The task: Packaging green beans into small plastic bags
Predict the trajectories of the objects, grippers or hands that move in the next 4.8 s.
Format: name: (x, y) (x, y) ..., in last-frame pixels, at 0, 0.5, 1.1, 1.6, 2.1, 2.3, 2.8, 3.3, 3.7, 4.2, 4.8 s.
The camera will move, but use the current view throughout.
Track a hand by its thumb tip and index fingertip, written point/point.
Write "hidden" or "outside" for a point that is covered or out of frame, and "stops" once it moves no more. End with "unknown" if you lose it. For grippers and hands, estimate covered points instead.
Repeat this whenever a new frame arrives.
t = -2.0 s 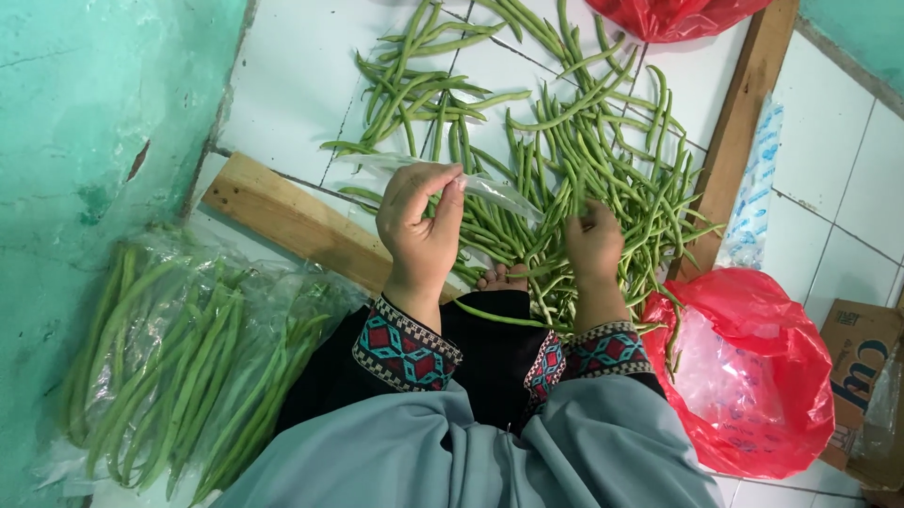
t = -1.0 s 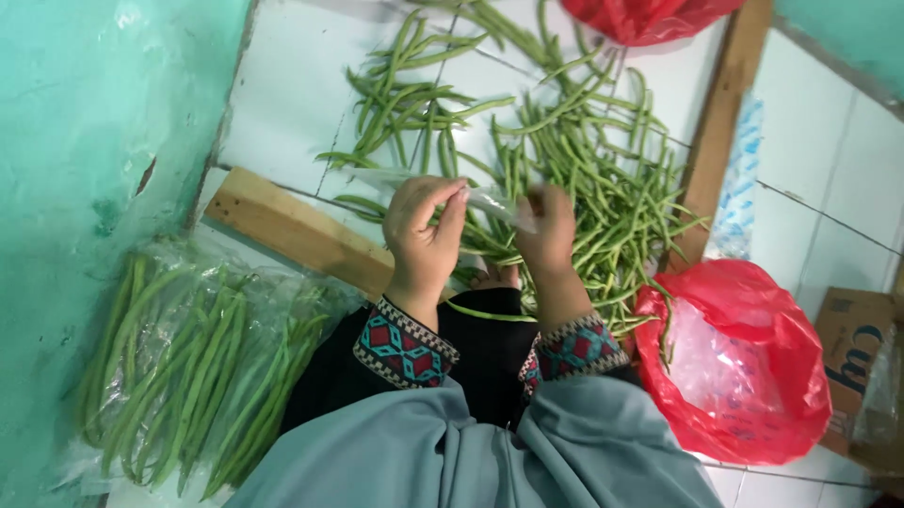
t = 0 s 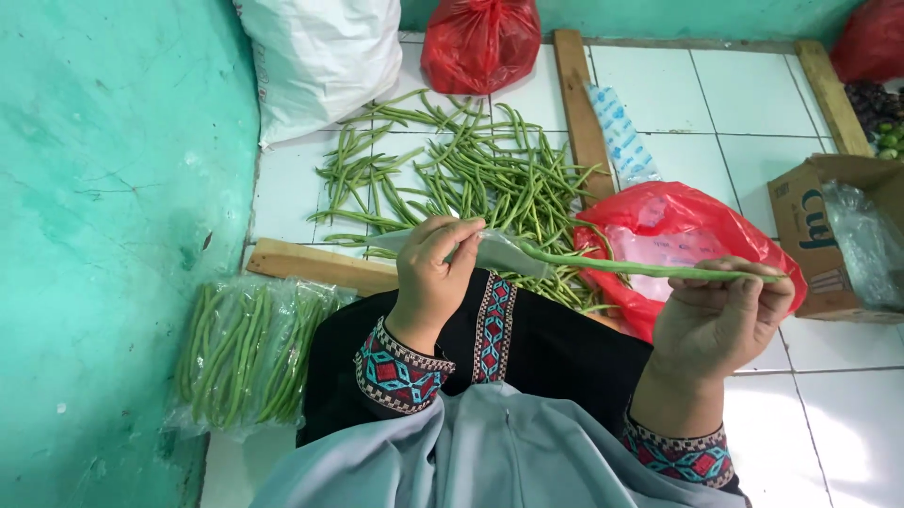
small clear plastic bag: (473, 247) (496, 279) (490, 278) (466, 272) (482, 261) (459, 270) (442, 274) (404, 203) (382, 204) (386, 193) (387, 186)
green bean: (657, 270) (587, 276) (495, 289) (483, 282) (474, 276) (455, 284) (438, 290) hidden hidden hidden hidden
left hand: (476, 232)/(478, 221) (504, 257)/(511, 254) (492, 260)/(495, 255) (485, 260)/(484, 255) (495, 336)/(508, 332) (445, 280)/(461, 289) (445, 287)/(447, 275) (402, 205)/(407, 201) (383, 208)/(381, 204) (379, 202)/(381, 195) (383, 196)/(384, 190)
right hand: (751, 278)/(765, 273) (671, 282)/(686, 276) (560, 284)/(564, 272) (491, 307)/(494, 287) (522, 266)/(527, 265) (519, 270)/(512, 265) (496, 300)/(491, 291) (519, 250)/(517, 247) (534, 189)/(533, 186) (536, 201)/(543, 197) (546, 219)/(545, 210)

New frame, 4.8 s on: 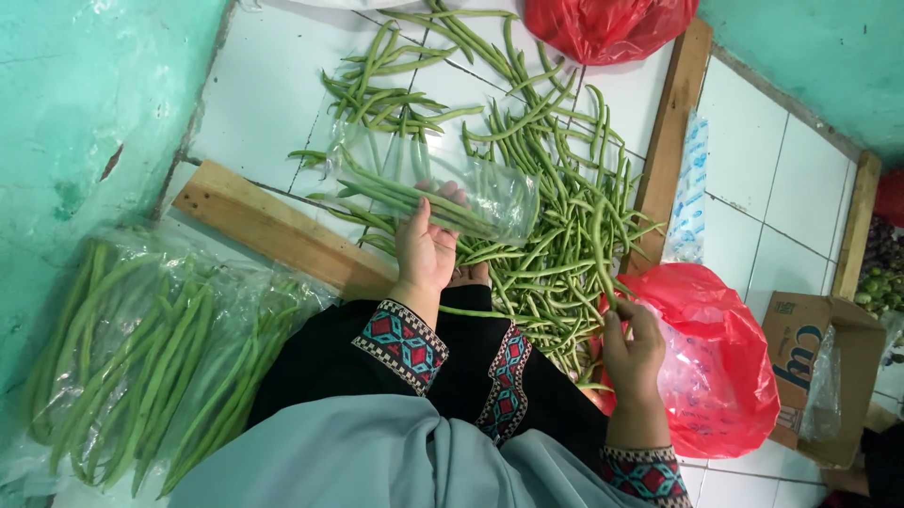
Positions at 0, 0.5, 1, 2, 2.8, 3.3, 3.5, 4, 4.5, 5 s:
small clear plastic bag: (432, 183) (451, 187) (467, 203) (468, 203) (478, 207) (471, 202) (461, 199) (453, 199) (449, 196) (464, 202)
green bean: (600, 261) (560, 277) (520, 235) (472, 201) (476, 198) (468, 199) (457, 199) (449, 199) (448, 195) hidden
green bean: hidden hidden hidden hidden hidden hidden hidden (598, 192) (621, 287) (535, 224)
left hand: (423, 198)/(424, 184) (452, 204)/(453, 190) (469, 217)/(464, 204) (477, 221)/(464, 209) (478, 223)/(470, 221) (472, 194)/(467, 196) (458, 204)/(462, 199) (451, 208)/(450, 190) (446, 203)/(444, 187) (459, 214)/(450, 204)
right hand: (609, 313)/(614, 303) (589, 322)/(590, 308) (551, 283)/(569, 258) (543, 272)/(570, 268) (537, 270)/(561, 251) (586, 220)/(588, 215) (573, 207)/(579, 204) (583, 223)/(589, 219) (669, 320)/(676, 313) (586, 260)/(588, 241)

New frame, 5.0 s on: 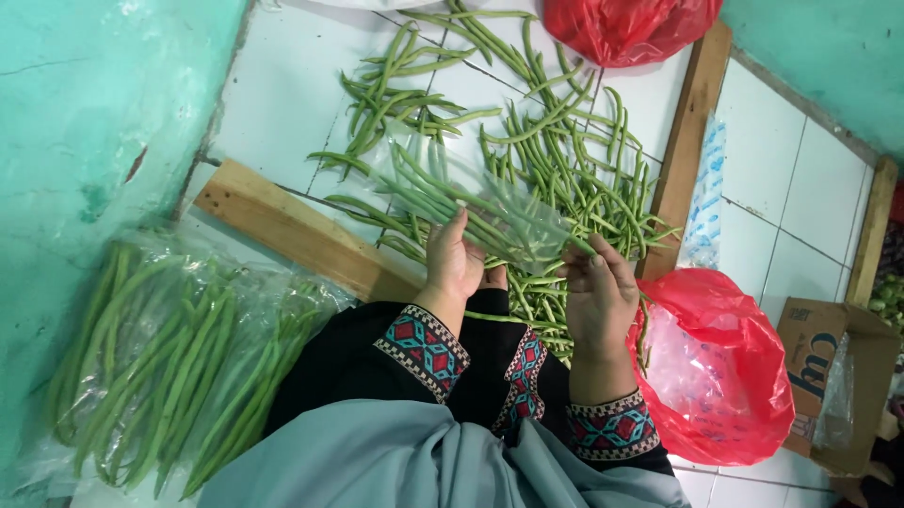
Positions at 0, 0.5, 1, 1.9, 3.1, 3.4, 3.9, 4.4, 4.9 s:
small clear plastic bag: (473, 200) (477, 207) (471, 197) (438, 183) (503, 294) (545, 362) (573, 411) (572, 434) (517, 372)
green bean: (544, 223) (505, 203) hidden hidden hidden hidden hidden hidden hidden
green bean: hidden hidden hidden hidden (722, 494) outside (664, 483) (609, 442) hidden
left hand: (468, 212)/(459, 202) (474, 215)/(466, 205) (462, 199)/(459, 200) (423, 184)/(438, 176) (488, 303)/(512, 280) (527, 372)/(551, 345) (561, 416)/(567, 394) (558, 421)/(567, 409) (510, 368)/(516, 350)
right hand: (595, 259)/(597, 240) (556, 227)/(570, 221) (589, 237)/(592, 229) (557, 213)/(558, 211) outside outside outside (647, 499)/(671, 501) (582, 426)/(599, 426)

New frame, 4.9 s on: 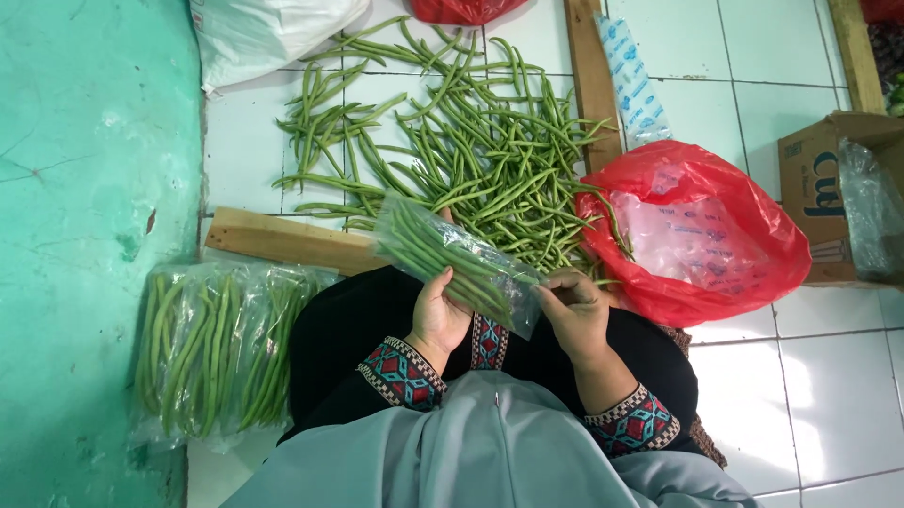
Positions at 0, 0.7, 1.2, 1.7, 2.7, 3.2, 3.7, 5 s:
small clear plastic bag: (459, 264) (422, 198) (426, 193) (420, 193) (425, 236) (442, 246) (466, 264) (485, 271)
green bean: hidden hidden hidden (571, 184) (587, 281) (579, 285) (523, 268) hidden
left hand: (450, 261)/(456, 249) (428, 201)/(427, 191) (427, 199)/(420, 189) (420, 198)/(420, 193) (420, 240)/(427, 223) (438, 247)/(440, 229) (463, 265)/(464, 245) (483, 279)/(480, 263)
right hand: (532, 288)/(547, 284) (506, 152)/(506, 147) (498, 148)/(503, 146) (628, 210)/(629, 205) (672, 317)/(671, 313) (667, 325)/(667, 320) (590, 298)/(603, 297) (567, 302)/(580, 283)

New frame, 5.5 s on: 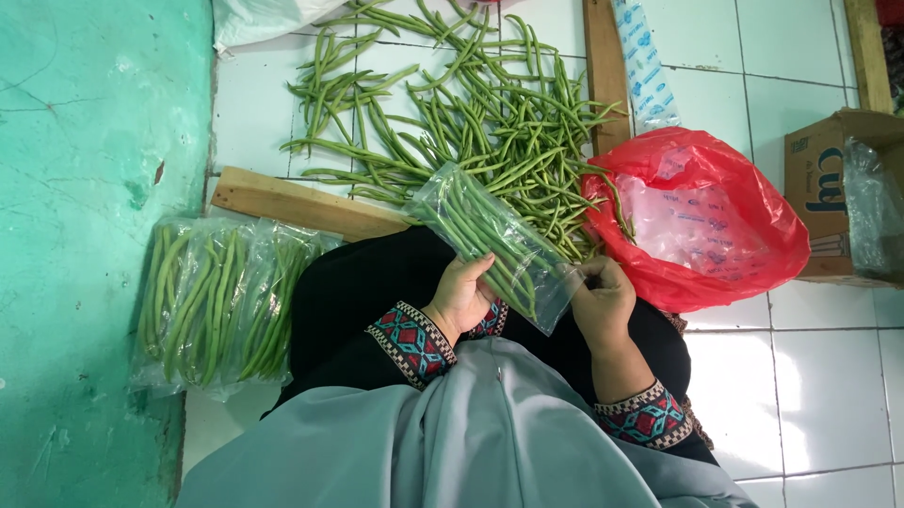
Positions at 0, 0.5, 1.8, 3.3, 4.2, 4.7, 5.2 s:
small clear plastic bag: (493, 247) (484, 234) (544, 278) (517, 285) (513, 277) (511, 274) (523, 268)
left hand: (495, 256)/(493, 242) (478, 235)/(485, 227) (517, 321)/(521, 307) (526, 259)/(535, 253) (505, 300)/(503, 286) (506, 292)/(504, 280) (489, 300)/(484, 284)
right hand: (567, 267)/(576, 271) (547, 303)/(569, 250) (642, 242)/(632, 210) (552, 254)/(550, 258) (531, 268)/(535, 259) (516, 278)/(517, 270) (523, 300)/(525, 279)

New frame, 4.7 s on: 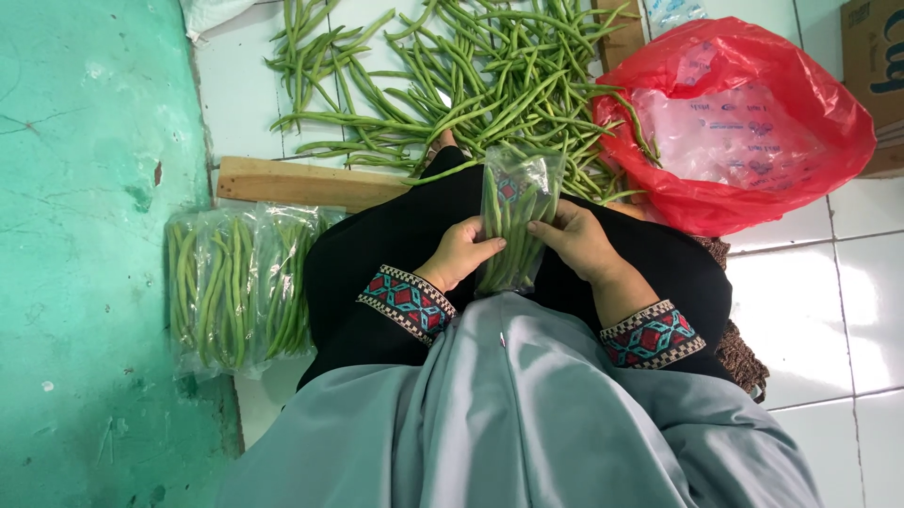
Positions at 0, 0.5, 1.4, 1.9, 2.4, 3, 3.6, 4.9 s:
small clear plastic bag: (517, 220) (524, 212) (222, 288) (217, 309) (215, 310) (202, 308) (202, 308) hidden
left hand: (511, 240)/(509, 228) (490, 251)/(483, 235) (147, 388)/(115, 374) (182, 393)/(179, 392) (210, 379)/(192, 397) (237, 390)/(176, 405) (391, 330)/(363, 293) (643, 154)/(641, 132)
right hand: (518, 224)/(519, 215) (525, 246)/(525, 223) (215, 249)/(207, 242) (164, 239)/(161, 238) (175, 248)/(190, 223) (282, 287)/(278, 264) (368, 307)/(361, 285) (667, 156)/(660, 144)

